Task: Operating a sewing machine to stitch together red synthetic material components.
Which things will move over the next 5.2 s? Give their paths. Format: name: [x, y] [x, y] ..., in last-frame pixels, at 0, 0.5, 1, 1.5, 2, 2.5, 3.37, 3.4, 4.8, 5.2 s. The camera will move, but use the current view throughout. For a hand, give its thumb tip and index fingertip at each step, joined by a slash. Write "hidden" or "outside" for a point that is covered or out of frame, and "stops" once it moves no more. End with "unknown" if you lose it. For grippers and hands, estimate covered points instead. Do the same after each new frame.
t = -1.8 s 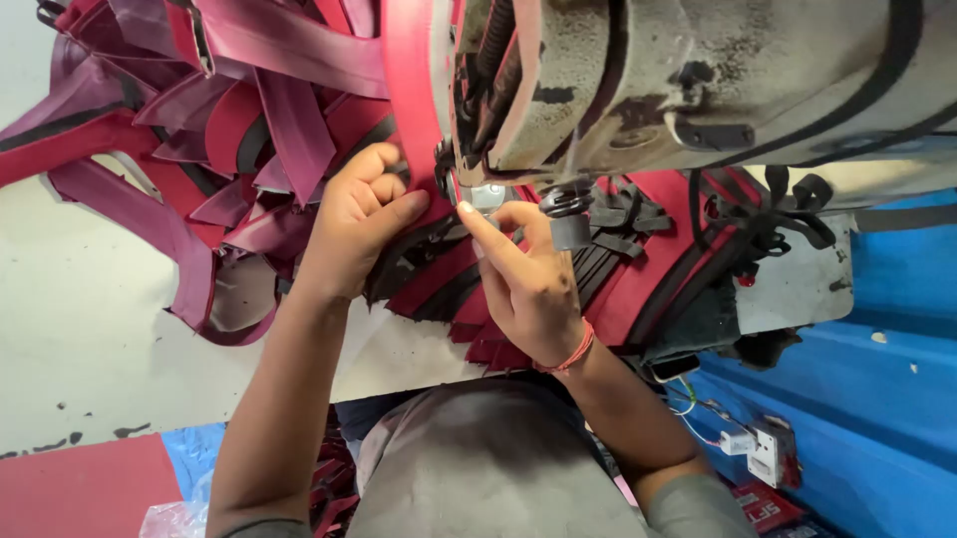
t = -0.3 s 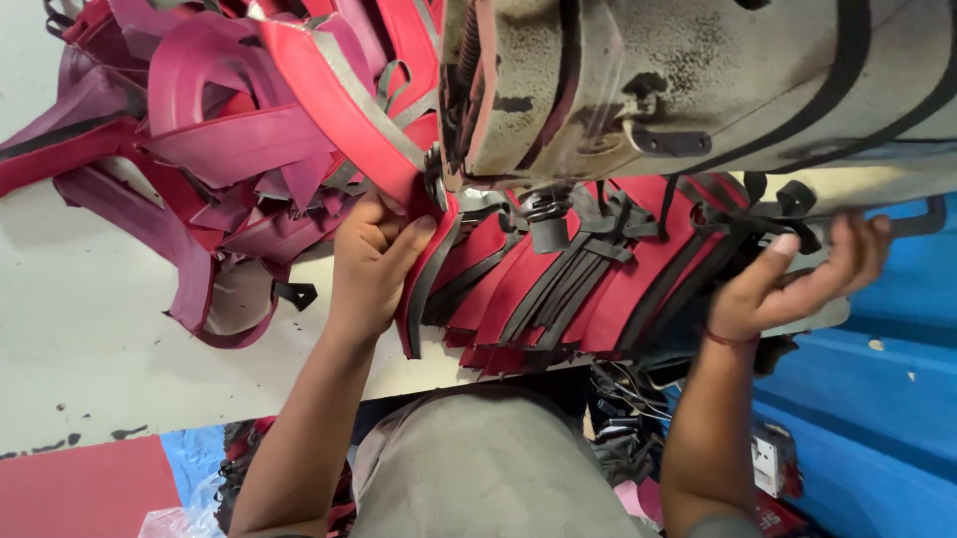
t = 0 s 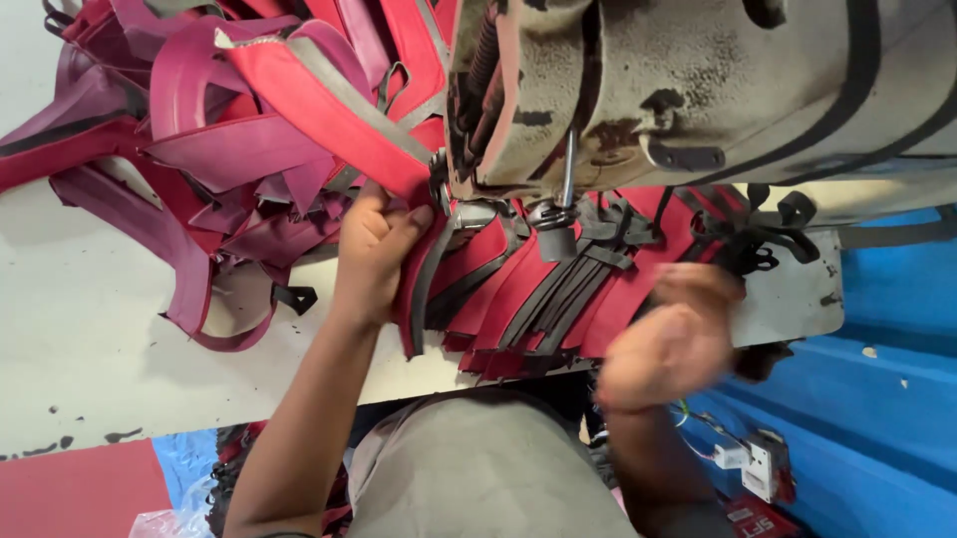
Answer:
red V-shaped piece with grey trim: [420, 185] [416, 198] [415, 161] [422, 115] [425, 81] [425, 81] [425, 81] [425, 81] hidden hidden
red V-shaped piece with grey trim: hidden hidden hidden hidden [501, 250] [486, 243] [455, 303] [454, 304] [428, 232] [407, 184]
left hand: [424, 211]/[418, 174] [426, 223]/[413, 208] [452, 313]/[421, 264] [432, 243]/[409, 195] [516, 283]/[508, 249] [537, 305]/[523, 259] [438, 277]/[412, 215] [437, 274]/[410, 213] [423, 237]/[414, 167] [416, 207]/[421, 173]
right hand: [683, 320]/[675, 278] [453, 271]/[453, 213] [464, 256]/[455, 212] [467, 257]/[460, 215] [481, 360]/[482, 316] [543, 281]/[576, 226] [474, 271]/[467, 230] [471, 268]/[463, 227] [461, 263]/[455, 213] [475, 252]/[459, 210]

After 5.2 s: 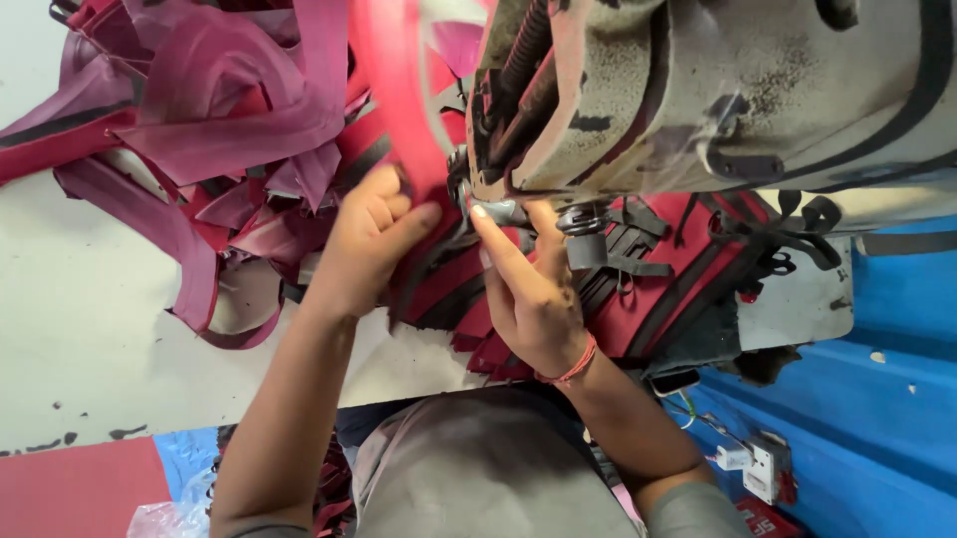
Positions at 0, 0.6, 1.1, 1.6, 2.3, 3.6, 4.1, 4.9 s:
red V-shaped piece with grey trim: [428, 187] [444, 211] [437, 189] [432, 189] [432, 194] [440, 118] stops
red V-shaped piece with grey trim: hidden hidden hidden hidden hidden [507, 312] [476, 323] [458, 282]
left hand: [435, 210]/[439, 174] [456, 229]/[440, 214] [450, 216]/[450, 195] [440, 217]/[439, 182] [441, 250]/[432, 234] [470, 300]/[453, 239] [450, 274]/[422, 211] [447, 299]/[424, 222]
right hand: [494, 257]/[481, 216] [504, 284]/[502, 234] [843, 276]/[876, 245] [886, 274]/[859, 243] [477, 265]/[474, 214] [501, 337]/[531, 311] [488, 272]/[481, 224] [483, 260]/[476, 208]

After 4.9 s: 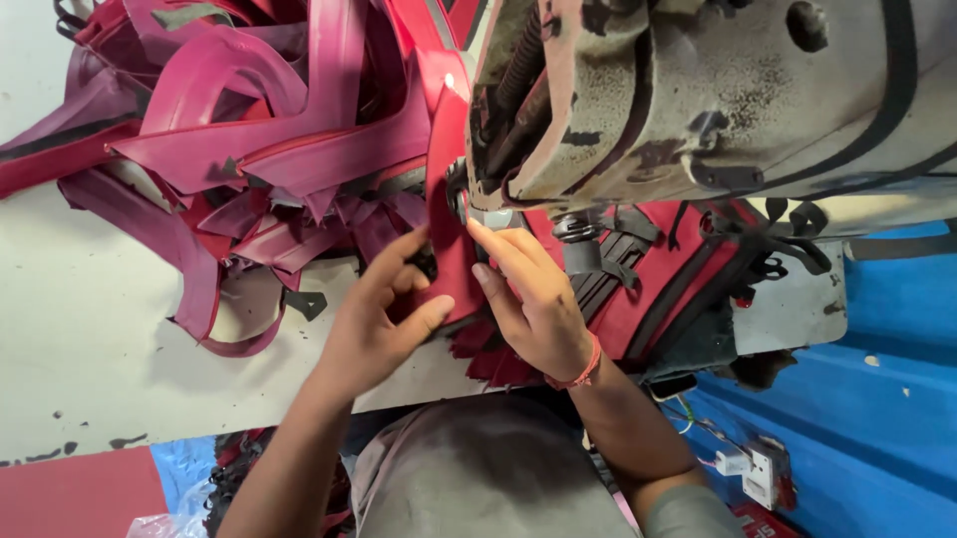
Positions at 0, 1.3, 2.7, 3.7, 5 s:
red V-shaped piece with grey trim: [455, 291] [432, 211] [434, 211] [446, 103] [406, 41]
red V-shaped piece with grey trim: hidden hidden hidden [514, 251] [471, 314]
left hand: [445, 308]/[420, 232] [442, 235]/[421, 202] [445, 237]/[425, 207] [451, 272]/[432, 222] [451, 252]/[428, 194]
right hand: [479, 269]/[471, 218] [514, 291]/[499, 241] [469, 283]/[474, 223] [529, 233]/[542, 206] [480, 267]/[473, 219]

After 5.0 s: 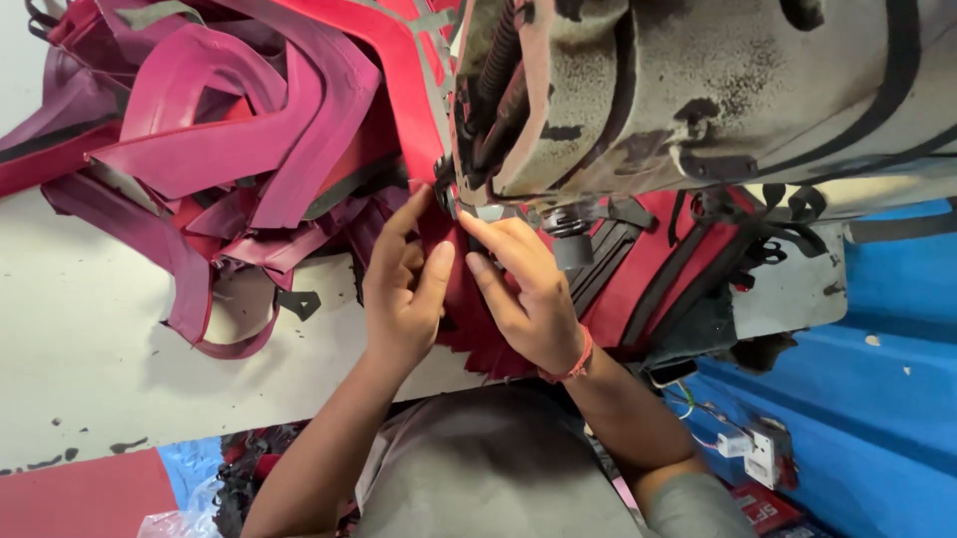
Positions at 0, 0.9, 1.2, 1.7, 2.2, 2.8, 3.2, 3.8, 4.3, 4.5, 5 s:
red V-shaped piece with grey trim: [467, 311] [444, 267] [431, 225] [418, 202] [420, 202] [412, 185] [415, 189] [424, 209] [420, 158] [414, 148] [417, 110]
left hand: [444, 249]/[420, 191] [435, 268]/[421, 191] [423, 226]/[412, 169] [431, 229]/[415, 194] [428, 225]/[392, 202] [422, 222]/[411, 213] [421, 222]/[412, 197] [439, 238]/[412, 211] [441, 289]/[417, 245] [440, 291]/[417, 246] [433, 227]/[407, 180]
right hand: [474, 263]/[464, 215] [471, 272]/[465, 221] [472, 263]/[462, 222] [487, 264]/[474, 218] [530, 286]/[527, 258] [776, 247]/[818, 223] [800, 257]/[817, 225] [461, 270]/[460, 216] [465, 268]/[462, 218] [463, 267]/[458, 223] [462, 278]/[456, 234]

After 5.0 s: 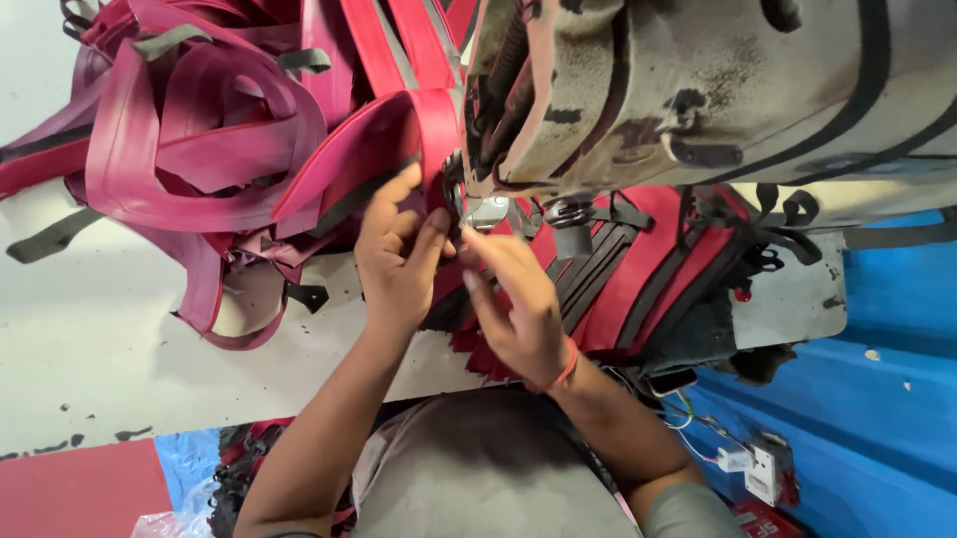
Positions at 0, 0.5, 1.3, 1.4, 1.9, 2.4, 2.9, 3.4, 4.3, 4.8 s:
red V-shaped piece with grey trim: [432, 105] [420, 88] [420, 88] [420, 88] [420, 88] [420, 88] hidden hidden hidden hidden
red V-shaped piece with grey trim: hidden [476, 263] [473, 309] [475, 314] [461, 298] [446, 272] [433, 200] [430, 208] [424, 188] [427, 188]
left hand: [442, 222]/[418, 175] [544, 272]/[530, 247] [453, 272]/[410, 200] [453, 257]/[413, 188] [440, 250]/[416, 198] [439, 287]/[419, 200] [422, 205]/[421, 153] [448, 230]/[428, 190] [435, 220]/[435, 193] [437, 221]/[441, 187]
right hand: [470, 272]/[465, 228] [528, 302]/[534, 285] [484, 283]/[479, 239] [479, 274]/[473, 224] [472, 263]/[468, 209] [470, 268]/[466, 213] [488, 248]/[472, 205] [499, 250]/[488, 206] [790, 257]/[825, 230] [788, 257]/[805, 230]

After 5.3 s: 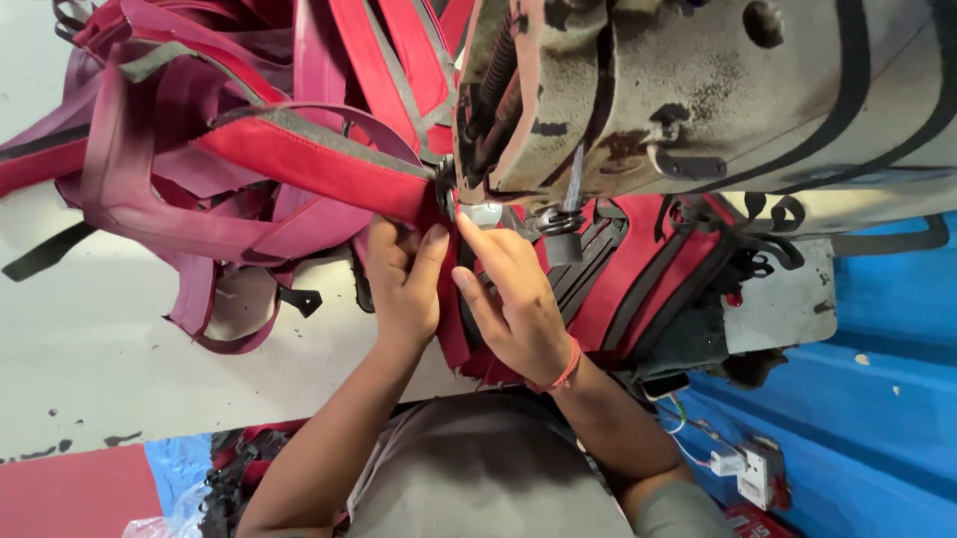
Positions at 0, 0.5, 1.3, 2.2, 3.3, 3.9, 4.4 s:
red V-shaped piece with grey trim: [425, 202] [426, 178] [432, 95] [431, 62] [431, 62] hidden hidden
red V-shaped piece with grey trim: hidden hidden hidden [521, 296] [460, 309] [449, 287] [439, 233]
left hand: [437, 233]/[423, 220] [451, 320]/[425, 275] [433, 232]/[419, 184] [470, 378]/[475, 362] [434, 261]/[389, 196] [435, 298]/[422, 224] [422, 231]/[417, 160]
right hand: [459, 279]/[465, 218] [469, 267]/[464, 219] [473, 264]/[467, 220] [534, 316]/[547, 276] [471, 273]/[464, 218] stops

